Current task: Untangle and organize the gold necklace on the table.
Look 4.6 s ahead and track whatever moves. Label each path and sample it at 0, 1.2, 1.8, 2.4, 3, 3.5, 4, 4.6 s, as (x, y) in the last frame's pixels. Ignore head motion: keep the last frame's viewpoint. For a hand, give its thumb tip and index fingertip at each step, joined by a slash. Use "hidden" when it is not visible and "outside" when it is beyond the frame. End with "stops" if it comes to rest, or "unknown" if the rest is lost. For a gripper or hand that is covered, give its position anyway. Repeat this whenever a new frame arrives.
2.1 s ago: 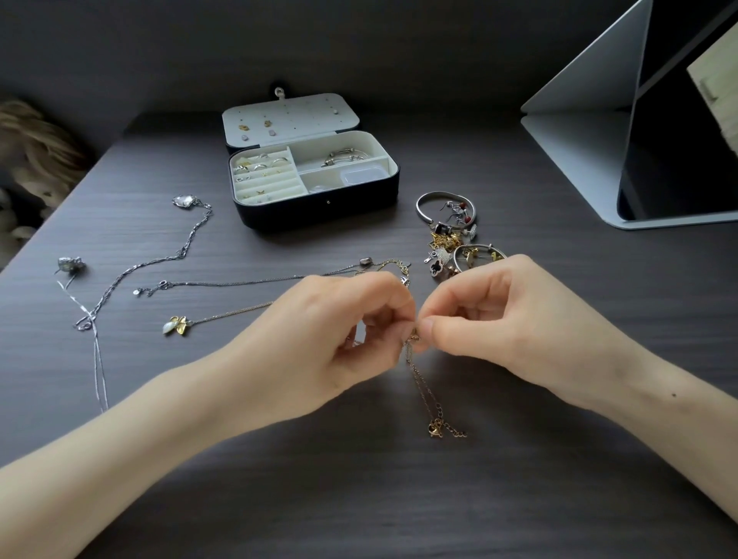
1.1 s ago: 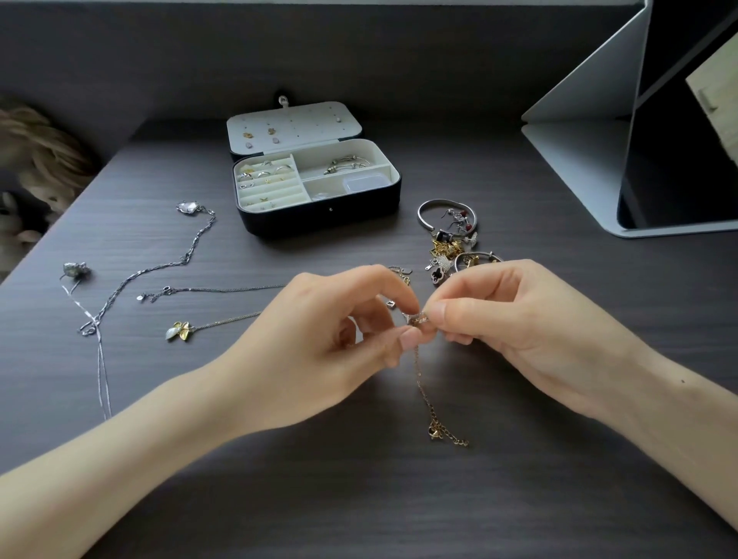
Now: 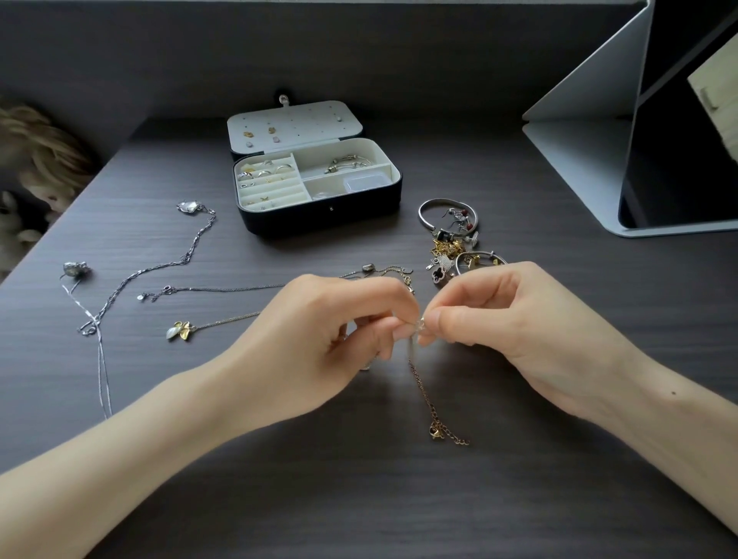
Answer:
thin silver necklace: hidden (404, 307) (403, 312) hidden hidden (409, 315) (410, 323) (404, 326)
left hand: (406, 315)/(412, 328) (398, 314)/(392, 325) (396, 327)/(393, 343) (412, 340)/(402, 331) (394, 339)/(394, 338) (392, 314)/(385, 320) (398, 325)/(404, 324) (389, 339)/(390, 352)
right hand: (419, 328)/(415, 344) (411, 334)/(417, 346) (407, 338)/(414, 355) (405, 334)/(407, 341) (418, 346)/(434, 347) (423, 355)/(433, 329) (415, 347)/(421, 332) (418, 362)/(408, 344)

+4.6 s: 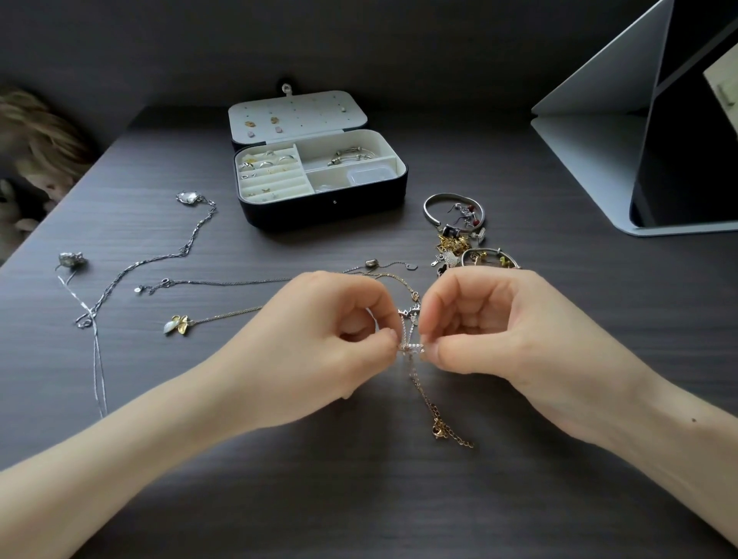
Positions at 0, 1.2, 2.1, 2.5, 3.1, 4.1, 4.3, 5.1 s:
rose-gold necklace with swan pendant: (413, 371) (409, 371) (415, 371) (413, 370) (413, 373) (406, 378) (406, 385) (426, 413)
thin silver necklace: (409, 325) (402, 322) (405, 324) (405, 322) (402, 325) (401, 333) (403, 342) (414, 381)
left hand: (393, 337)/(394, 351) (385, 350)/(392, 347) (418, 338)/(411, 347) (408, 335)/(388, 352) (392, 350)/(391, 354) (398, 342)/(380, 357) (392, 343)/(377, 358) (412, 397)/(389, 408)
right hand: (423, 362)/(414, 344) (418, 351)/(406, 349) (398, 352)/(402, 337) (417, 353)/(418, 354) (444, 341)/(414, 344) (435, 355)/(430, 368) (445, 372)/(447, 384) (468, 388)/(458, 409)

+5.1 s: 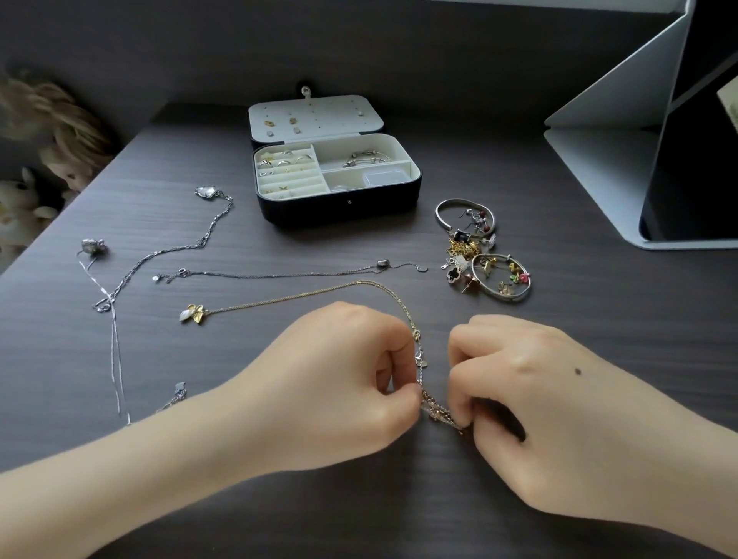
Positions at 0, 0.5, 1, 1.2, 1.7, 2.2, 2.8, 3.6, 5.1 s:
rose-gold necklace with swan pendant: (434, 410) (437, 407) (428, 395) (425, 394) (430, 384) (465, 370) (430, 432) (435, 296) (367, 340)
thin silver necklace: (422, 378) (423, 387) (423, 386) (421, 381) (428, 396) (426, 387) (417, 385) (420, 383) (391, 366)
left hand: (421, 394)/(398, 403) (421, 383)/(403, 397) (427, 386)/(403, 395) (427, 384)/(402, 396) (423, 369)/(402, 382) (413, 352)/(404, 373) (396, 368)/(398, 374) (424, 390)/(432, 382) (404, 279)/(321, 302)
right hand: (475, 388)/(464, 409) (458, 385)/(471, 411) (435, 391)/(447, 405) (424, 393)/(441, 407) (442, 364)/(462, 378) (487, 344)/(510, 359) (467, 399)/(489, 410) (486, 187)/(488, 205) (432, 303)/(426, 309)

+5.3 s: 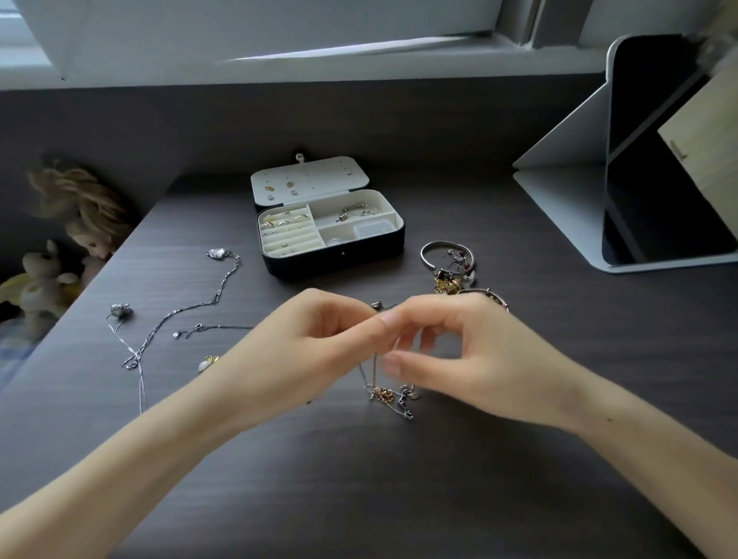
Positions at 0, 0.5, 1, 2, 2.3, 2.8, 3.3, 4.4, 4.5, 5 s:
rose-gold necklace with swan pendant: (376, 380) (395, 306) (391, 311) (411, 400) (382, 287) (329, 337) (289, 397) (292, 371) (288, 369) (206, 354)
thin silver necklace: (394, 403) (384, 383) (366, 387) (373, 389) (364, 387) (368, 387) (350, 394) (379, 447) (389, 430) (416, 444)
left hand: (416, 316)/(369, 371) (397, 293)/(327, 346) (394, 285)/(336, 353) (383, 289)/(393, 364) (367, 272)/(395, 360) (337, 356)/(335, 355) (300, 365)/(307, 351) (292, 318)/(306, 314) (285, 314)/(299, 305) (175, 306)/(202, 294)
right hand: (375, 364)/(361, 349) (407, 312)/(403, 316) (403, 318)/(406, 321) (434, 378)/(420, 374) (394, 243)/(381, 234) (327, 291)/(308, 294) (313, 348)/(291, 351) (380, 351)/(375, 373) (386, 358)/(390, 377) (362, 340)/(369, 373)

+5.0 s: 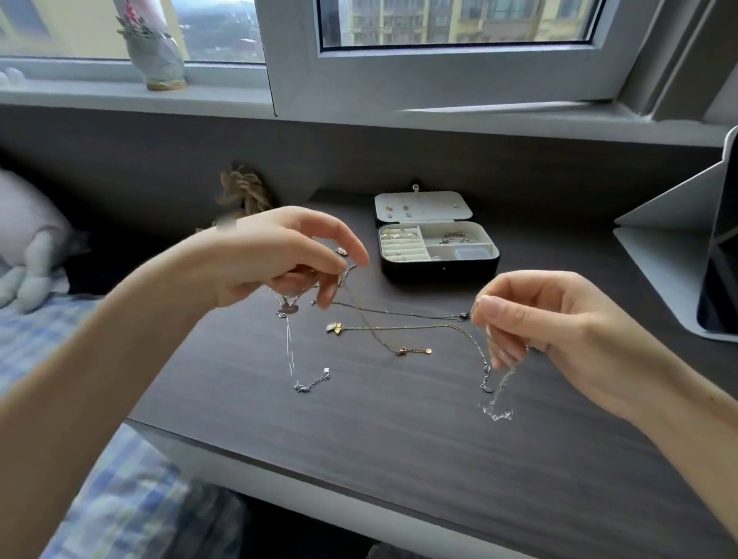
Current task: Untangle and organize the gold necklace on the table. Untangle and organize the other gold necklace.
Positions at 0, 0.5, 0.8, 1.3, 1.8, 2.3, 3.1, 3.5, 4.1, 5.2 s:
rose-gold necklace with swan pendant: (357, 309) (286, 184) (306, 165) (314, 179) (315, 257) (306, 264) (312, 263) stops
thin silver necklace: (502, 386) (430, 350) (390, 306) (398, 301) (396, 317) (393, 320) (333, 354) (298, 399) (298, 379) (298, 379)
left hand: (347, 274)/(363, 270) (292, 151)/(313, 165) (296, 136)/(311, 148) (305, 151)/(314, 161) (300, 248)/(308, 253) (298, 249)/(303, 259) (296, 353)/(267, 378) (231, 369)/(207, 384) (337, 295)/(329, 302) (487, 359)/(504, 362)
right hand: (476, 313)/(476, 336) (412, 304)/(411, 320) (403, 302)/(404, 317) (406, 302)/(404, 315) (400, 308)/(399, 322) (396, 312)/(396, 324) (351, 367)/(371, 387) (350, 404)/(353, 406) (519, 313)/(509, 315) (522, 300)/(534, 312)

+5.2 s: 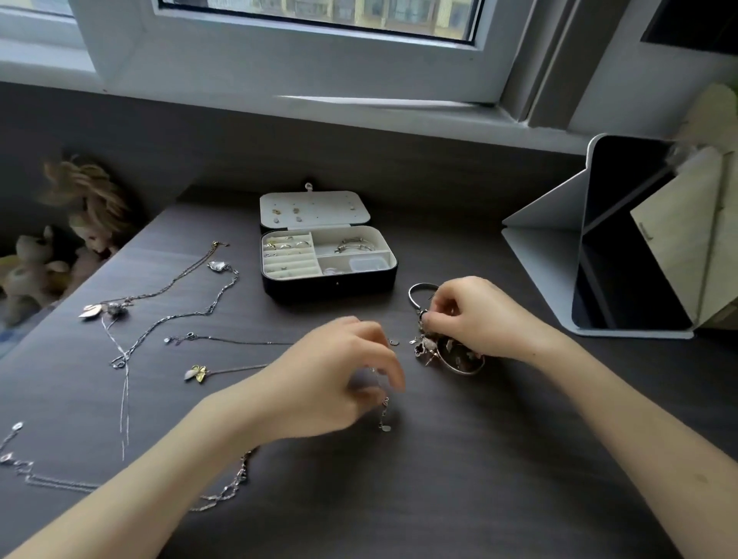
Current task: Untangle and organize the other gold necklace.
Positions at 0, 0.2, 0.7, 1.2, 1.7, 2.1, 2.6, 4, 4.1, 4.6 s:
chunky yellow-gold necklace: (431, 324) (446, 304) (475, 307) (400, 447) (397, 509) (404, 437) (401, 456) (396, 434) (395, 431) (382, 422)
thin gold necklace with white flower pendant: (251, 368) (269, 366) (268, 368) (366, 344) stops
left hand: (384, 391)/(403, 392) (402, 402)/(405, 399) (392, 319)/(400, 328) (369, 424)/(373, 416) (364, 442)/(385, 454) (362, 396)/(379, 405) (368, 428)/(377, 437) (402, 423)/(396, 409) (402, 416)/(395, 414) (383, 388)/(382, 399)
right hand: (421, 313)/(433, 325) (435, 285)/(443, 299) (440, 285)/(462, 281) (380, 412)/(388, 408) (420, 477)/(407, 443) (411, 419)/(407, 411) (408, 442)/(401, 444) (398, 371)/(400, 374) (397, 364)/(399, 368) (380, 404)/(380, 350)

